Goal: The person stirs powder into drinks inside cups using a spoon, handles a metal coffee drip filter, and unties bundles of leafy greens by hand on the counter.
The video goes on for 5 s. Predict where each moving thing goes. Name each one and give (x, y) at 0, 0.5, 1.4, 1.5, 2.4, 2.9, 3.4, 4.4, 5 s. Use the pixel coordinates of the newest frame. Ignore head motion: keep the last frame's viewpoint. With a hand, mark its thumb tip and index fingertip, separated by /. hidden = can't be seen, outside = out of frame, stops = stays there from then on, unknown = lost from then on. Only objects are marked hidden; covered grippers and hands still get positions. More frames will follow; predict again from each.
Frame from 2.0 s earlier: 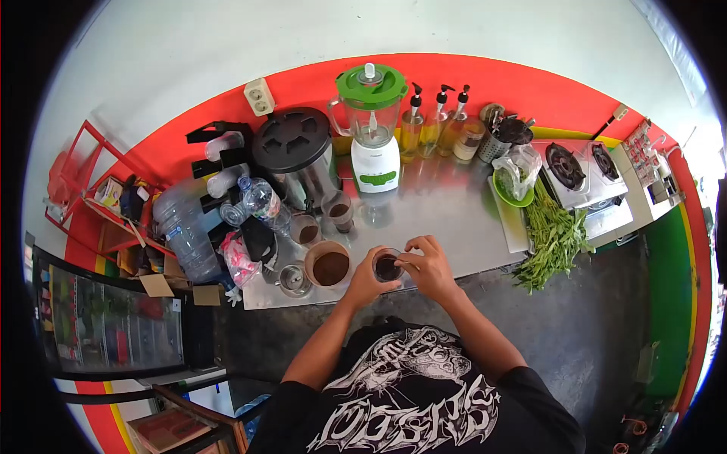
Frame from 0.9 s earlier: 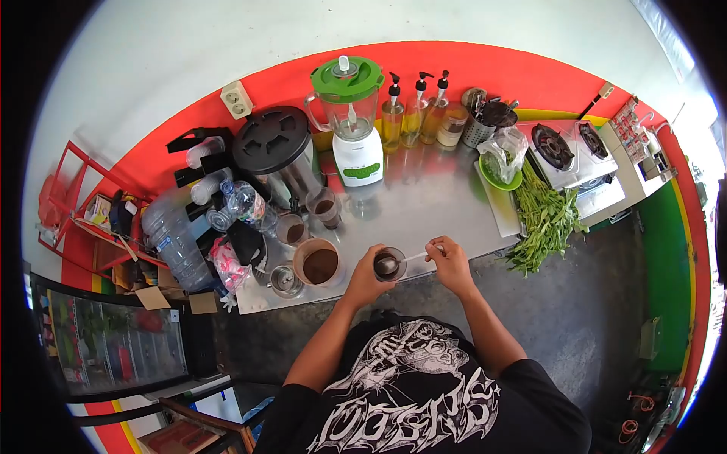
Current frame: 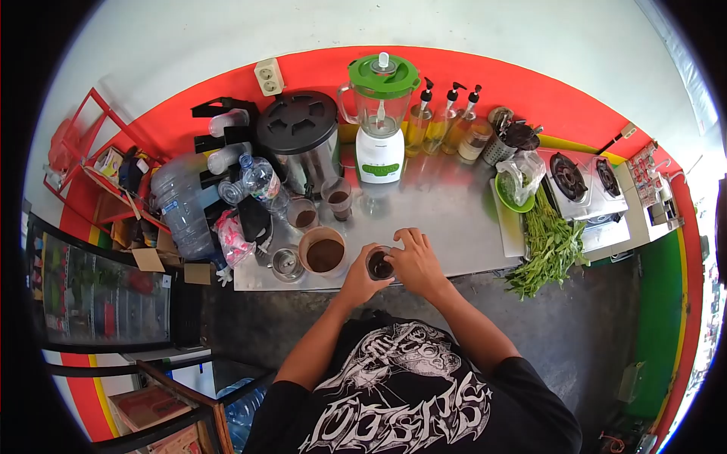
clear plastic cup of dark drink: (381, 264) (378, 265) (376, 261) (376, 259) (379, 250) stops
long metal spoon: (386, 260) hidden hidden hidden (387, 240) stops
left hand: (392, 280)/(380, 247) (392, 283)/(382, 249) (389, 280)/(378, 243) (388, 278)/(377, 240) (390, 267)/(380, 231) stops
right hand: (389, 259)/(393, 257) (379, 262)/(382, 258) (378, 263)/(383, 260) (377, 262)/(381, 258) (383, 254)/(386, 253) (383, 248)/(387, 247) stops

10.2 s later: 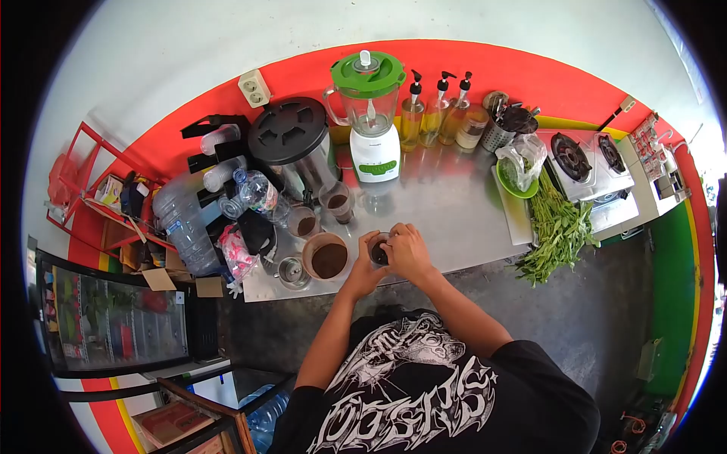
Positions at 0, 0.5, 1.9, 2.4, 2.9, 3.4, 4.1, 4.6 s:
right hand: (384, 247)/(386, 244) (385, 245)/(388, 243) (381, 244)/(383, 242) (384, 244)/(384, 242) (389, 246)/(392, 248) (411, 232)/(415, 233) (382, 251)/(383, 246) (382, 252)/(382, 249)

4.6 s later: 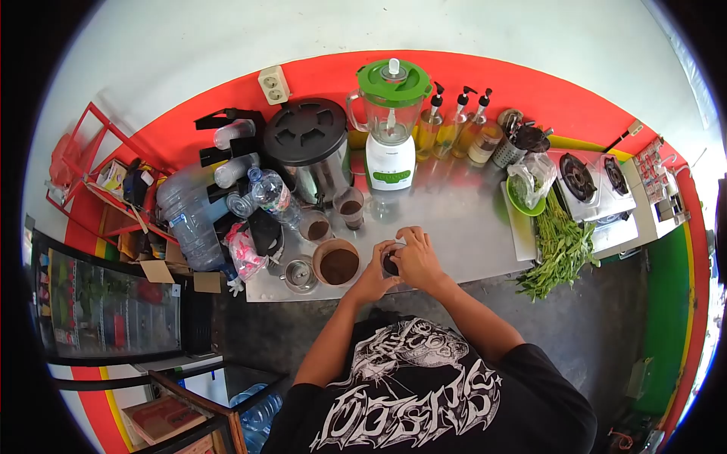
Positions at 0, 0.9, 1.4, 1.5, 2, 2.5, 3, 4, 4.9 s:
long metal spoon: (399, 243) (398, 243) (398, 243) (399, 243) (396, 245) (410, 258) (424, 259) (402, 250) (398, 252)
right hand: (394, 261)/(394, 258) (390, 259)/(389, 256) (393, 260)/(392, 259) (393, 252)/(392, 252) (390, 257)/(389, 256) (416, 249)/(419, 253) (451, 249)/(452, 256) (397, 263)/(399, 259) (391, 259)/(394, 257)

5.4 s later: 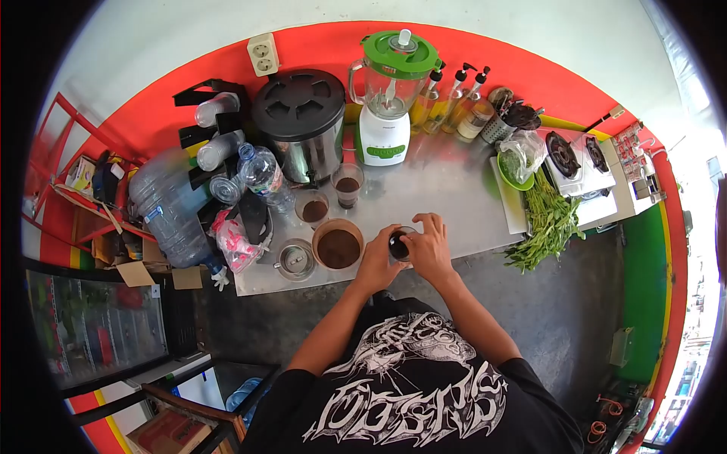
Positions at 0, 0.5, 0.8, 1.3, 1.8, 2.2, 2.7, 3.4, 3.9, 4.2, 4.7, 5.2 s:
clear plastic cup of dark drink: (401, 244) (401, 240) (402, 231) (405, 213) (406, 172) (374, 152) (357, 154) stops
long metal spoon: (408, 236) (414, 228) (418, 212) (427, 204) (443, 156) (447, 155) (446, 172) (448, 179) (432, 182) (418, 173) (396, 200) (392, 201)
clear plastic cup of dark drink: (348, 186) (348, 186) (348, 186) (348, 186) (348, 186) (348, 186) (348, 186) (348, 186) (347, 186) (364, 194) (386, 210) (382, 211)
left hand: (406, 260)/(400, 226) (410, 259)/(400, 223) (413, 248)/(398, 213) (417, 226)/(400, 193) (414, 188)/(400, 152) (387, 162)/(370, 131) (368, 163)/(347, 136) (374, 160)/(343, 131) (360, 195)/(331, 167) (372, 203)/(353, 171) (393, 229)/(384, 189) (395, 227)/(381, 191)
right hand: (407, 240)/(408, 237) (406, 239)/(408, 238) (419, 215)/(422, 218) (436, 203)/(440, 201) (462, 152)/(462, 157) (481, 153)/(469, 162) (478, 168)/(468, 177) (480, 175)/(469, 183) (464, 172)/(454, 183) (452, 161)/(442, 172) (392, 204)/(394, 197) (387, 203)/(390, 202)

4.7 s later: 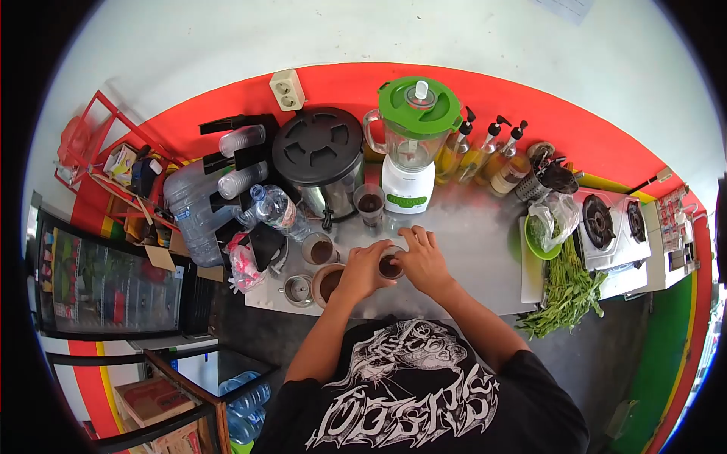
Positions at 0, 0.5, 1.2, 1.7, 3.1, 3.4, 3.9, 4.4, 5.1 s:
clear plastic cup of dark drink: (391, 263) (386, 265) (387, 265) (387, 266) (389, 279) stops
left hand: (391, 285)/(390, 245) (393, 284)/(385, 247) (395, 284)/(385, 247) (396, 285)/(385, 248) (394, 298)/(390, 261) stops
right hand: (392, 263)/(396, 256) (390, 259)/(394, 258) (390, 263)/(393, 263) (392, 263)/(394, 264) (393, 277)/(393, 275) (394, 273)/(395, 271) stops

